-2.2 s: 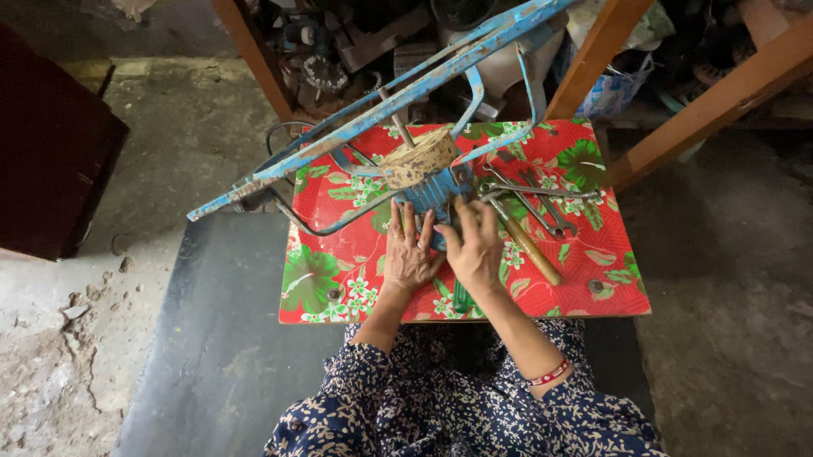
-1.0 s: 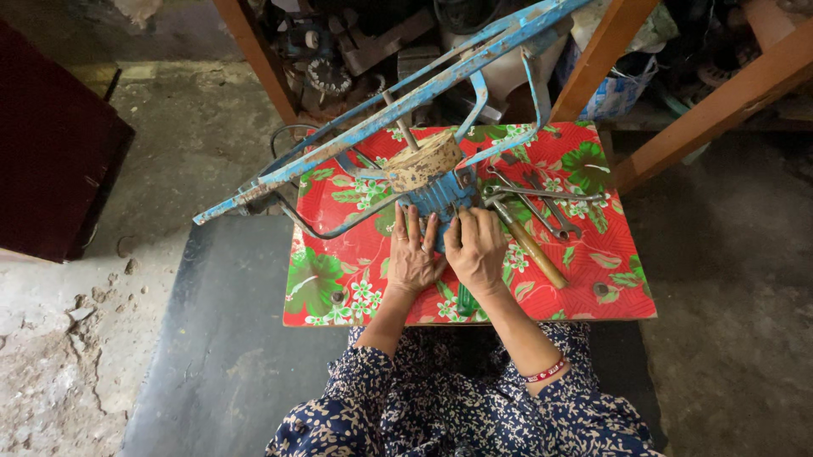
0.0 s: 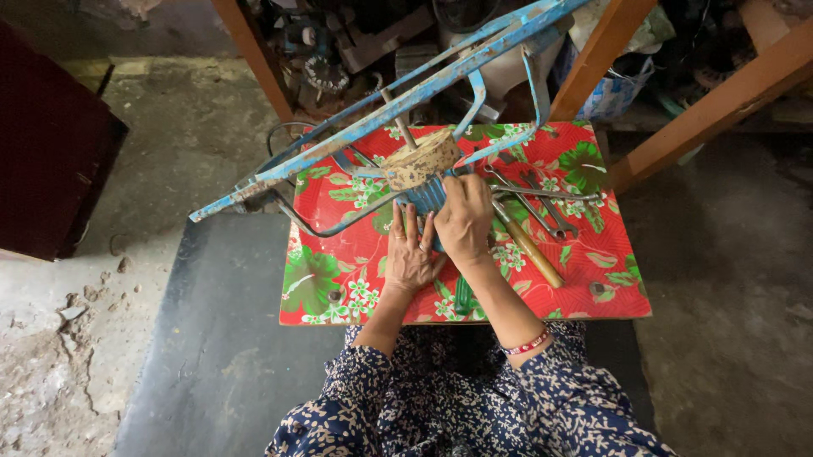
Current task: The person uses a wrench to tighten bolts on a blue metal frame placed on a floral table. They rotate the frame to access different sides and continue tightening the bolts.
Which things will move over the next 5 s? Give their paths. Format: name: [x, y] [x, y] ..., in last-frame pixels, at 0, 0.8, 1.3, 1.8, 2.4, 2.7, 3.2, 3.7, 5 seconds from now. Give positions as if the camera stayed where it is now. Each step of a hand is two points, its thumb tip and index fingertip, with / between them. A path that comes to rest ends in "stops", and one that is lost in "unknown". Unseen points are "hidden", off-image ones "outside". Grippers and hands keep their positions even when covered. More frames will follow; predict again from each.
right hand: [452, 191]/[448, 183] [450, 189]/[445, 183] [452, 189]/[446, 182] [455, 194]/[451, 190] [437, 187]/[428, 182] [446, 183]/[443, 178] [451, 184]/[446, 180] [432, 196]/[423, 195] [450, 203]/[444, 192]

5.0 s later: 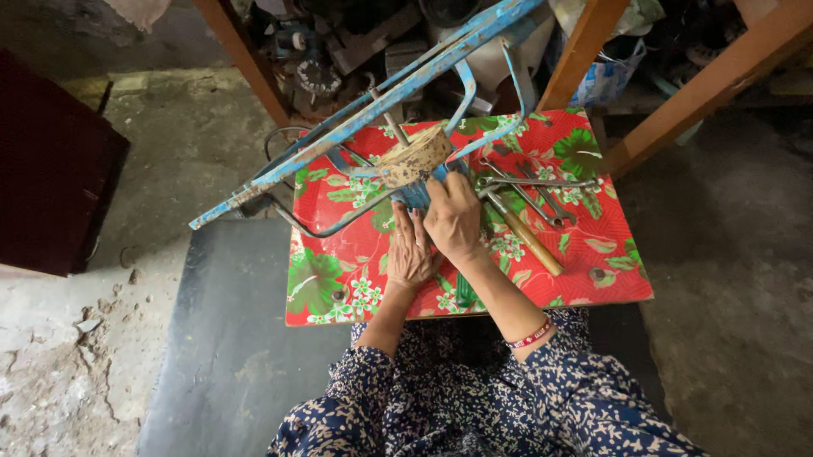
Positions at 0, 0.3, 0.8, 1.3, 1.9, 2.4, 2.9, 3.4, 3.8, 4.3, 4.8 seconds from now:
blue metal fan frame with motor: [412, 150] [412, 150] [412, 150] [412, 150] [412, 150] [412, 150] [410, 155] [411, 157] [407, 144] [406, 133] [401, 134]
left hand: [448, 250]/[414, 209] [445, 252]/[395, 208] [440, 246]/[390, 205] [440, 241]/[394, 205] [438, 241]/[393, 208] [438, 238]/[393, 206] [446, 246]/[392, 207] [441, 251]/[392, 209] [444, 147]/[424, 132] [441, 124]/[422, 138] [429, 125]/[419, 137]
right hand: [441, 199]/[434, 189] [439, 200]/[433, 194] [436, 202]/[434, 199] [424, 208]/[423, 201] [421, 209]/[421, 208] [427, 213]/[428, 211] [447, 188]/[446, 189] [482, 196]/[482, 199] [457, 214]/[464, 210] [470, 188]/[473, 191] [465, 197]/[469, 201]

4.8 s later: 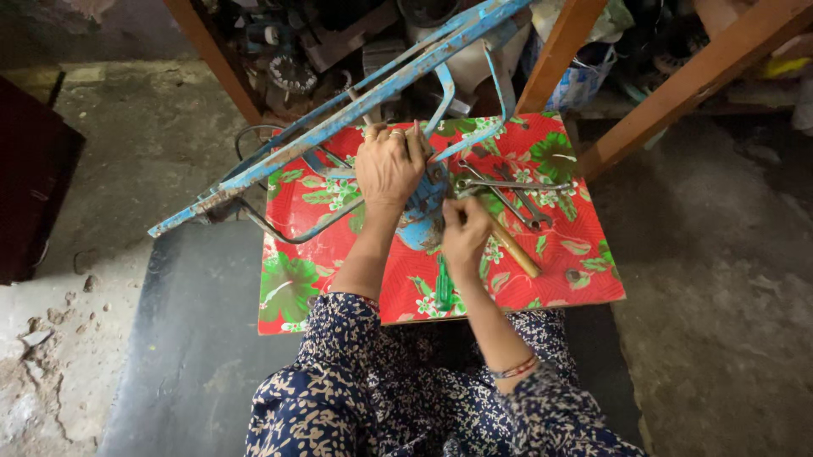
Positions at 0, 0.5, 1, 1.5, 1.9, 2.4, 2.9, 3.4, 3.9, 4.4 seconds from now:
blue metal fan frame with motor: [386, 137] [388, 140] [384, 141] [385, 142] [385, 142] [391, 157] [389, 145] stops
left hand: [414, 128]/[403, 139] [411, 130]/[401, 141] [409, 133]/[400, 144] [410, 131]/[400, 143] [404, 131]/[391, 133] [437, 183]/[423, 179] [395, 125]/[380, 121] [407, 151]/[403, 126] [427, 142]/[416, 140] [418, 146]/[412, 129]
right hand: [449, 200]/[453, 204] [454, 191]/[456, 194] [453, 176]/[458, 185] [456, 178]/[460, 183] [449, 191]/[456, 197] [436, 171]/[444, 179] [439, 170]/[448, 158] stops

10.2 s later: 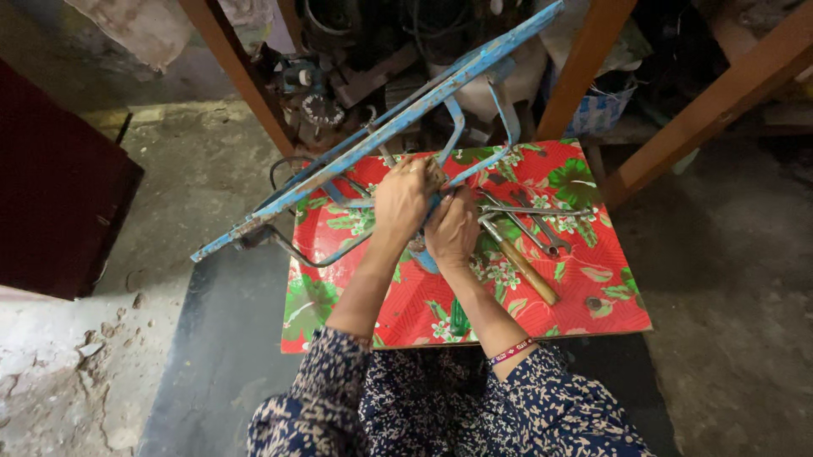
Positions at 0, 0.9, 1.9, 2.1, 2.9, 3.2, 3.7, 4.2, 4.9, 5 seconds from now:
left hand: [434, 177]/[425, 167] [440, 167]/[433, 164] [371, 176]/[373, 175] [364, 147]/[361, 142] [358, 148]/[364, 150] [374, 161]/[379, 149] [387, 155]/[385, 148] [373, 135]/[362, 141] [382, 147]/[364, 150] [374, 139]/[365, 151]

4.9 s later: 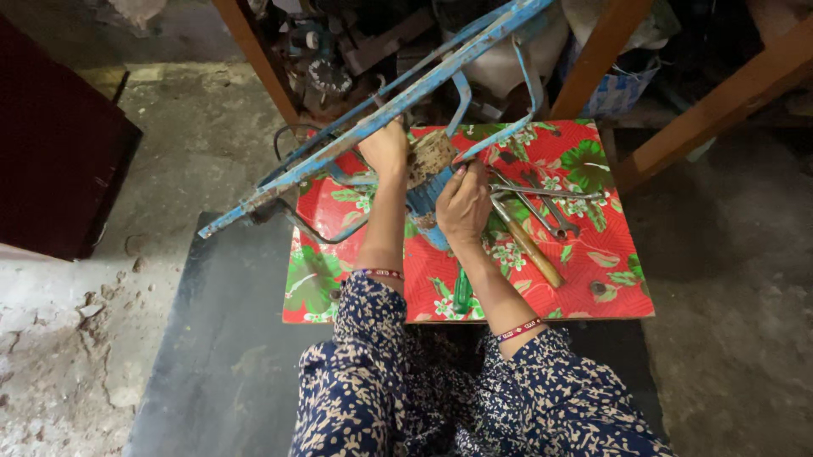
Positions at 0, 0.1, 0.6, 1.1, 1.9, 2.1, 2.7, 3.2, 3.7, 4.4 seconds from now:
blue metal fan frame with motor: [417, 151] [415, 151] [417, 150] [419, 145] [423, 157] [445, 156] [471, 177] [463, 179] [421, 183] [418, 205]
left hand: [395, 111]/[376, 113] [387, 101]/[376, 114] [393, 116]/[377, 122] [395, 117]/[385, 125] [434, 226]/[428, 218] [427, 250]/[418, 242] [362, 197]/[376, 190] [360, 134]/[362, 146] [341, 120]/[335, 125] [379, 235]/[370, 230]
right hand: [459, 167]/[462, 162] [460, 165]/[461, 160] [459, 166]/[460, 159] [444, 157]/[464, 146] [465, 142]/[462, 140] [466, 165]/[467, 145] [521, 165]/[500, 160] [489, 199]/[476, 193] [438, 232]/[420, 228] [439, 233]/[409, 231]

